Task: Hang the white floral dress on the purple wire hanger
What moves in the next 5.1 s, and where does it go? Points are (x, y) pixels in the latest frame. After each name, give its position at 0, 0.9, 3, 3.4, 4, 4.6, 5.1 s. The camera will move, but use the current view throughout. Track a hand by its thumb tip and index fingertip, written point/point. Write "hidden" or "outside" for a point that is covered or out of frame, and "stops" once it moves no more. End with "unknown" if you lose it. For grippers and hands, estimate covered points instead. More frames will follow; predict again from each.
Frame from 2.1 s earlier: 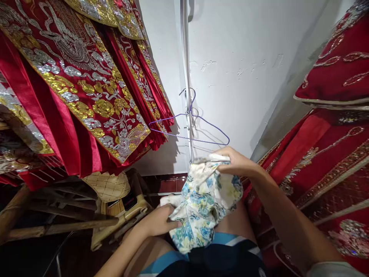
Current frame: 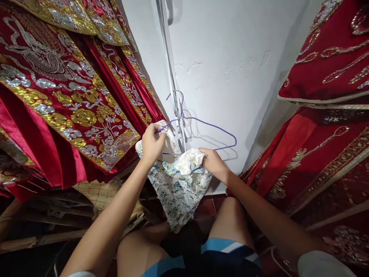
white floral dress: (179, 183) (192, 177) hidden (174, 172) (173, 172) (170, 174) (181, 167)
purple wire hanger: (187, 131) (181, 124) hidden (166, 128) stops
left hand: (162, 133)/(162, 130) (152, 129)/(151, 125) unknown
right hand: (199, 159)/(200, 162) (230, 137)/(231, 138) (230, 191)/(220, 188) (201, 190)/(199, 183) (188, 187)/(187, 193) (195, 192)/(194, 194) (190, 187)/(188, 190)

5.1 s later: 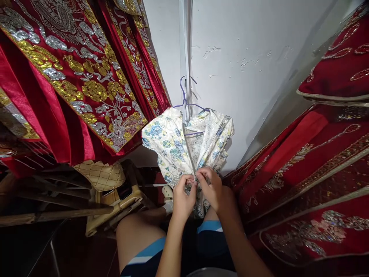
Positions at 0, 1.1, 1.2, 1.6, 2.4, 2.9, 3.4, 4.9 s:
white floral dress: (189, 154) (187, 158) (188, 157) (186, 151) (195, 174) (198, 196) (203, 198) (184, 171)
left hand: (195, 183)/(195, 182) (189, 116)/(190, 111) (193, 112)/(193, 115) (155, 96)/(158, 103) (166, 165)/(166, 166) (193, 169)/(196, 168) (197, 187)/(197, 189) (140, 139)/(146, 139)
right hand: (199, 173)/(196, 176) (195, 113)/(193, 117) (197, 113)/(194, 117) (188, 152)/(185, 154) (215, 174)/(213, 177) (198, 179)/(192, 172) (194, 170)/(199, 177) (207, 135)/(210, 138)

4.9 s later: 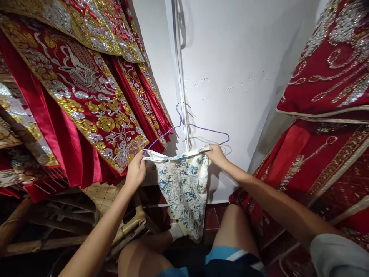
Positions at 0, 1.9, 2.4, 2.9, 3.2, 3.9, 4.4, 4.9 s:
white floral dress: (186, 189) (194, 179) (195, 167) (163, 219) (162, 218) (190, 176) (187, 183) (179, 183)
purple wire hanger: (184, 136) (181, 129) (179, 120) (118, 169) (140, 182) (186, 122) (185, 137) (187, 136)
left hand: (144, 160)/(149, 159) (164, 130)/(158, 141) (161, 128)/(160, 128) (135, 128)/(151, 147) (170, 132)/(187, 145) (161, 177)/(162, 174) (156, 200)/(157, 194) (161, 208)/(162, 202)

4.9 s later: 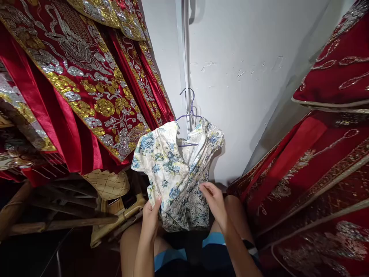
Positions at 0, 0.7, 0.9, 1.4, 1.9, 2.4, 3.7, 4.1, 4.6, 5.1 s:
white floral dress: (180, 173) (181, 172) (182, 173) (183, 174) (181, 174) (181, 173) (196, 166) (200, 160) (190, 156) (201, 169)
left hand: (161, 196)/(162, 190) (166, 202)/(168, 196) (170, 204)/(172, 196) (170, 205)/(173, 198) (169, 205)/(172, 199) (160, 196)/(151, 190) (190, 157)/(191, 149) (197, 124)/(199, 126) (138, 117)/(141, 120) (160, 169)/(162, 167)
right hand: (202, 185)/(201, 187) (195, 178)/(194, 183) (198, 180)/(198, 183) (202, 180)/(200, 181) (195, 176)/(193, 177) (198, 186)/(196, 186) (197, 129)/(195, 130) (202, 134)/(197, 133) (199, 166)/(197, 168) (202, 179)/(201, 181)

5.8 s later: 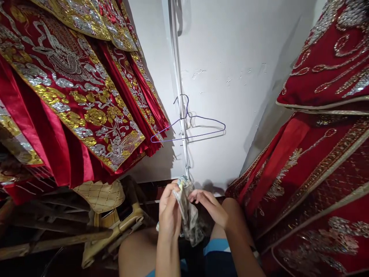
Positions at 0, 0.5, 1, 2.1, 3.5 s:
white floral dress: (189, 212) (192, 220) (205, 204) (182, 179) (187, 183)
purple wire hanger: (188, 129) (188, 129) (188, 129) (188, 129) (191, 135)
left hand: (176, 190)/(179, 192) (184, 198)/(189, 192) unknown
right hand: (198, 194)/(191, 202) (187, 222)/(185, 213) (226, 184)/(218, 176) (204, 145)/(203, 147) (210, 152)/(215, 155)

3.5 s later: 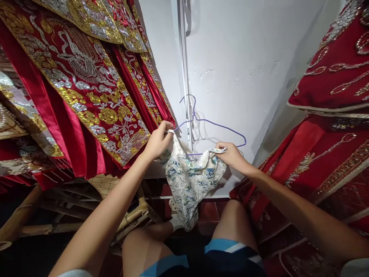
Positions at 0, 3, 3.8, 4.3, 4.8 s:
white floral dress: (190, 181) hidden (187, 178) (184, 175) (185, 175)
purple wire hanger: (196, 135) hidden hidden (190, 131) (190, 131)
right hand: (215, 152)/(219, 155) (230, 219)/(211, 185) (210, 195)/(209, 184) (194, 188)/(195, 192) (198, 188)/(198, 189)

